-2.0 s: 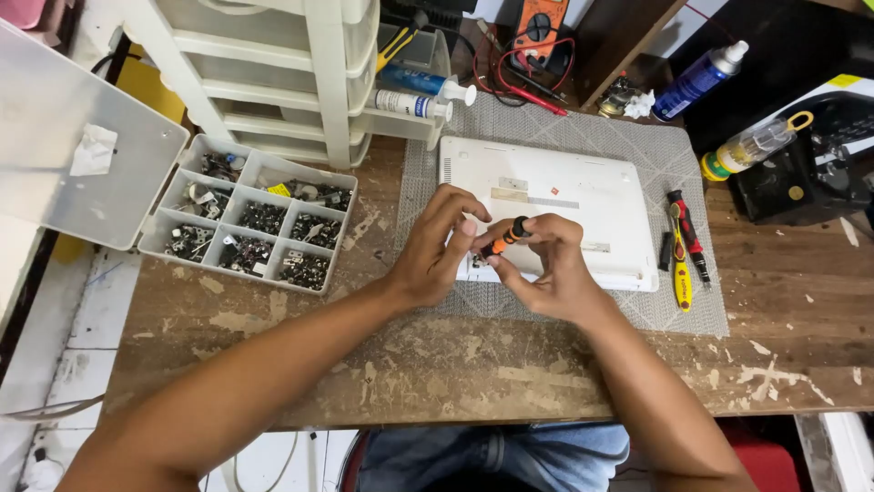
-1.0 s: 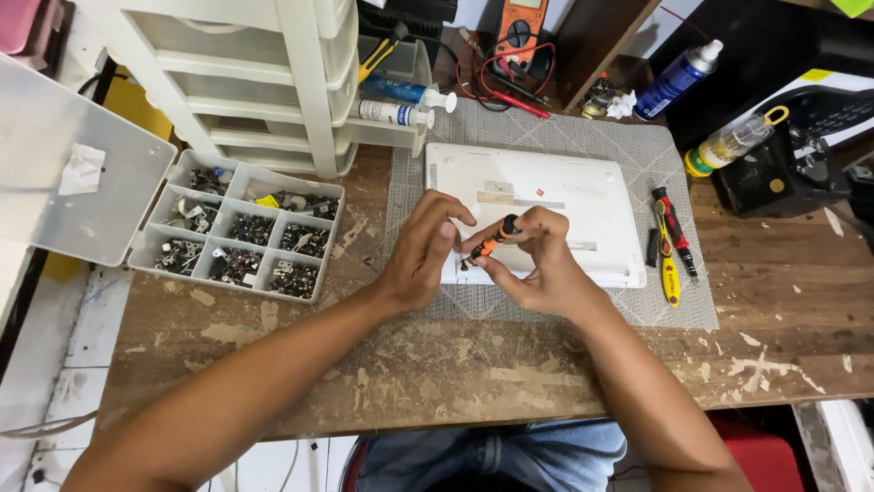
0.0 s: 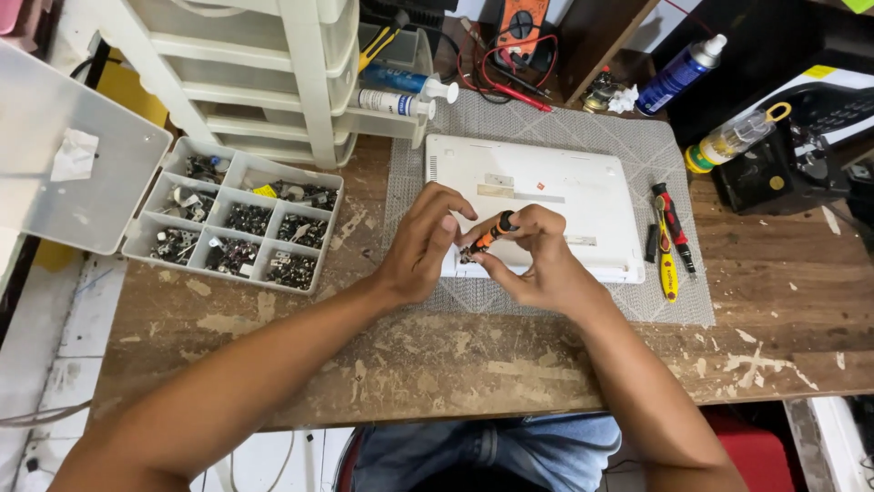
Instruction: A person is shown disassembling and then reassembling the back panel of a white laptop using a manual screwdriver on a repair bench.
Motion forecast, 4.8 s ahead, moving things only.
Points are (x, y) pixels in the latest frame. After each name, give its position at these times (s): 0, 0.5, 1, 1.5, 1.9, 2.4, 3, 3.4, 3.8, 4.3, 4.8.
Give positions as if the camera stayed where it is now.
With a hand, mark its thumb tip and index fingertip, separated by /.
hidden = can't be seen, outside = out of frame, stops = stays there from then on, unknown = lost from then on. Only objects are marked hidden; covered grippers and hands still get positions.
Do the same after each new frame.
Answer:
orange and black screwdriver: (488, 236) (484, 243) (489, 237) (493, 232) (495, 230) (525, 216) (522, 217) (535, 211) (565, 193) (554, 198) (546, 200)
left hand: (447, 217)/(472, 219) (447, 217)/(473, 220) (449, 220)/(473, 221) (450, 219)/(472, 222) (469, 226)/(477, 224) (478, 257)/(482, 241) (478, 234)/(479, 238) (482, 227)/(485, 229) (477, 226)/(482, 221) stops
right hand: (481, 258)/(510, 223) (471, 263)/(502, 228) (475, 256)/(506, 220) (484, 251)/(517, 216) (487, 254)/(520, 216) (511, 234)/(562, 193) (512, 231)/(556, 197) (518, 223)/(576, 185) (552, 204)/(628, 166) (544, 208)/(616, 174) (537, 217)/(605, 187)

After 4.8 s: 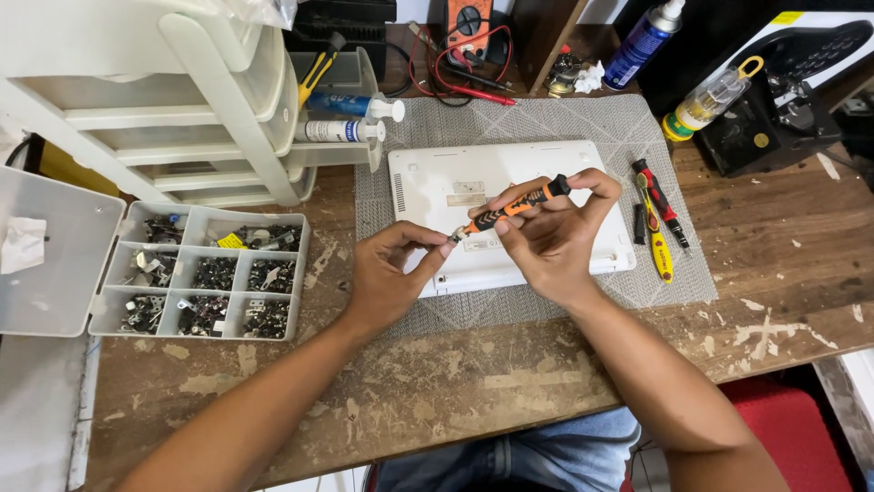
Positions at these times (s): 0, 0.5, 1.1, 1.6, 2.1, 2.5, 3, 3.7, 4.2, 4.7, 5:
orange and black screwdriver: (512, 209) (505, 207) (504, 209) (507, 208) (500, 209) (498, 207) (513, 193) (675, 187) (680, 193) (658, 200) (650, 205)
left hand: (449, 250)/(446, 239) (450, 250)/(451, 227) (448, 251)/(453, 226) (453, 261)/(458, 238) (450, 257)/(456, 231) (454, 264)/(459, 226) (468, 273)/(466, 220) (621, 276)/(603, 213) (600, 264)/(605, 223) (597, 256)/(605, 225) (599, 255)/(607, 226)
right hand: (506, 228)/(569, 188) (494, 222)/(556, 178) (489, 232)/(545, 184) (495, 232)/(558, 179) (483, 237)/(536, 174) (484, 230)/(537, 168) (502, 216)/(558, 138) (660, 211)/(717, 134) (659, 213)/(734, 149) (651, 221)/(700, 168) (645, 225)/(686, 180)

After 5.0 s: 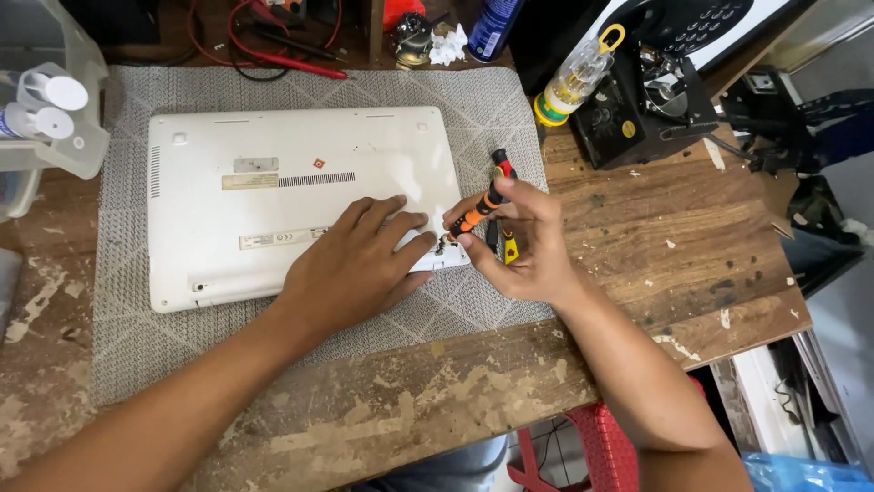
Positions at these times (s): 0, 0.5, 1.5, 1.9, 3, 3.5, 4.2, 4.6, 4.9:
orange and black screwdriver: (474, 216) (472, 216) (457, 222) (464, 217) (461, 219) (465, 226) stops
right hand: (476, 239)/(506, 188) (470, 239)/(497, 189) (459, 242)/(480, 205) (455, 240)/(473, 201) (454, 240)/(470, 197) (462, 246)/(473, 204) (464, 248)/(494, 205) (451, 253)/(496, 215) (445, 250)/(494, 213)

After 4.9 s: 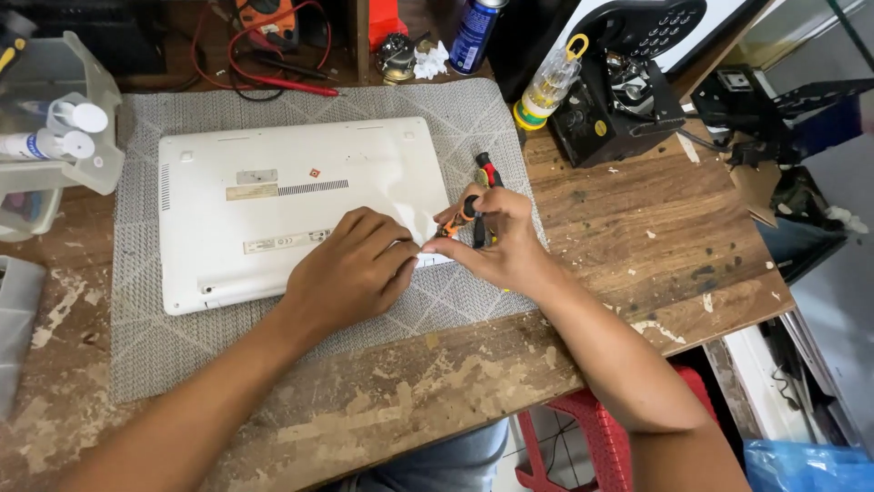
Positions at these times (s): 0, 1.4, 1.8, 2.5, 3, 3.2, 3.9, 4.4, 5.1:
orange and black screwdriver: (453, 224) (454, 209) (452, 222) (449, 222) (444, 237) (447, 234) (453, 218) (523, 177) (530, 181)
left hand: (410, 262)/(409, 257) (400, 232)/(401, 242) (396, 244)/(400, 237) (410, 265)/(412, 244) (413, 263)/(412, 244) (414, 263)/(413, 242) (415, 265)/(413, 243) (410, 264)/(415, 258) (284, 300)/(178, 215)
right hand: (432, 246)/(473, 207) (443, 229)/(478, 180) (440, 241)/(482, 202) (432, 239)/(468, 198) (434, 247)/(462, 214) (437, 246)/(460, 214) (450, 230)/(479, 193) (515, 208)/(508, 176) (452, 274)/(431, 197)

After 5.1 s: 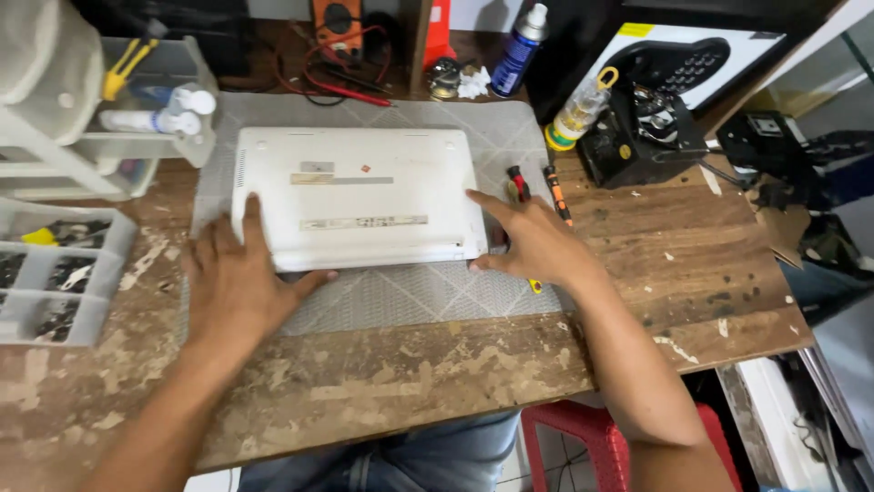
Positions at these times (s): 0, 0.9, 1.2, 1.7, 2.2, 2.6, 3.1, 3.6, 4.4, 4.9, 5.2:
white laptop: (358, 195) (369, 176) (375, 177) (360, 183) (360, 183) (359, 184) (358, 185) (358, 186) (356, 190) (334, 216) (355, 226)
left hand: (330, 278)/(254, 194) (268, 219)/(237, 180) (277, 211)/(240, 177) (353, 212)/(334, 171) (341, 211)/(313, 214) (339, 210)/(324, 215) (335, 210)/(319, 214) (311, 214)/(288, 212) (225, 223)/(285, 231) (307, 237)/(324, 219) (320, 259)/(331, 226)
right hand: (478, 273)/(466, 201) (485, 215)/(489, 185) (496, 205)/(506, 175) (487, 214)/(497, 188) (490, 212)/(501, 185) (489, 212)/(501, 186) (489, 212)/(502, 186) (489, 213)/(503, 184) (481, 229)/(492, 205) (449, 303)/(445, 269) (466, 228)/(467, 172)

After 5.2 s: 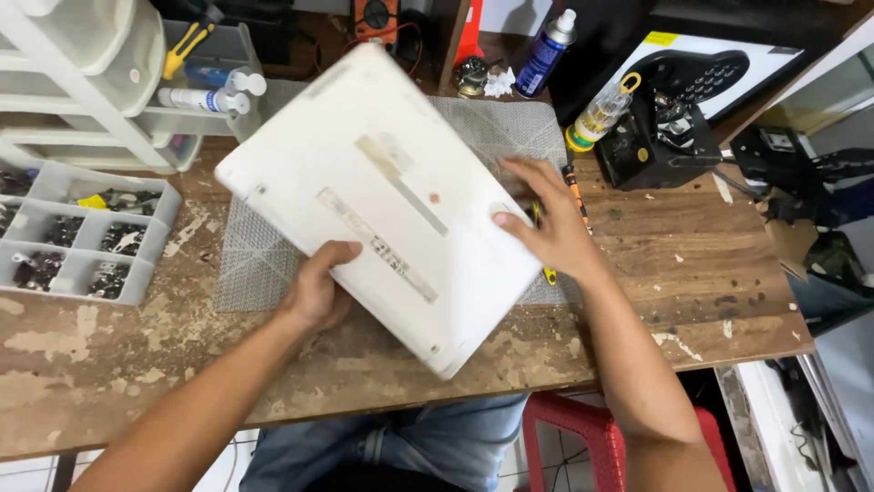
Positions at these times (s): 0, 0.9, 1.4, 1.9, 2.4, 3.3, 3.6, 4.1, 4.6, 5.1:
white laptop: (389, 208) (401, 211) (398, 215) (390, 231) (381, 258) stops
orange and black screwdriver: (576, 195) (576, 195) (576, 195) (577, 186) (577, 179) (524, 202) stops
red and black screwdriver: (553, 213) (553, 213) (553, 213) (553, 213) (553, 213) (549, 207) (548, 205) (542, 135) (514, 144) (506, 150)
left hand: (358, 235)/(364, 207) (444, 117)/(429, 137) (461, 146)/(441, 137) (448, 161)/(426, 161) (439, 189)/(420, 180) (437, 200)/(439, 187) (451, 201)/(456, 188) (458, 195)/(474, 175) (459, 199)/(471, 183) (460, 195)/(469, 184)
right hand: (493, 215)/(497, 162) (515, 191)/(516, 174) (481, 221)/(512, 223) (541, 202)/(557, 196) (566, 195)/(574, 183) (516, 203)/(519, 153) (552, 214)/(551, 193) (528, 157)/(551, 113) (501, 164)/(538, 101) (496, 168)/(522, 110)

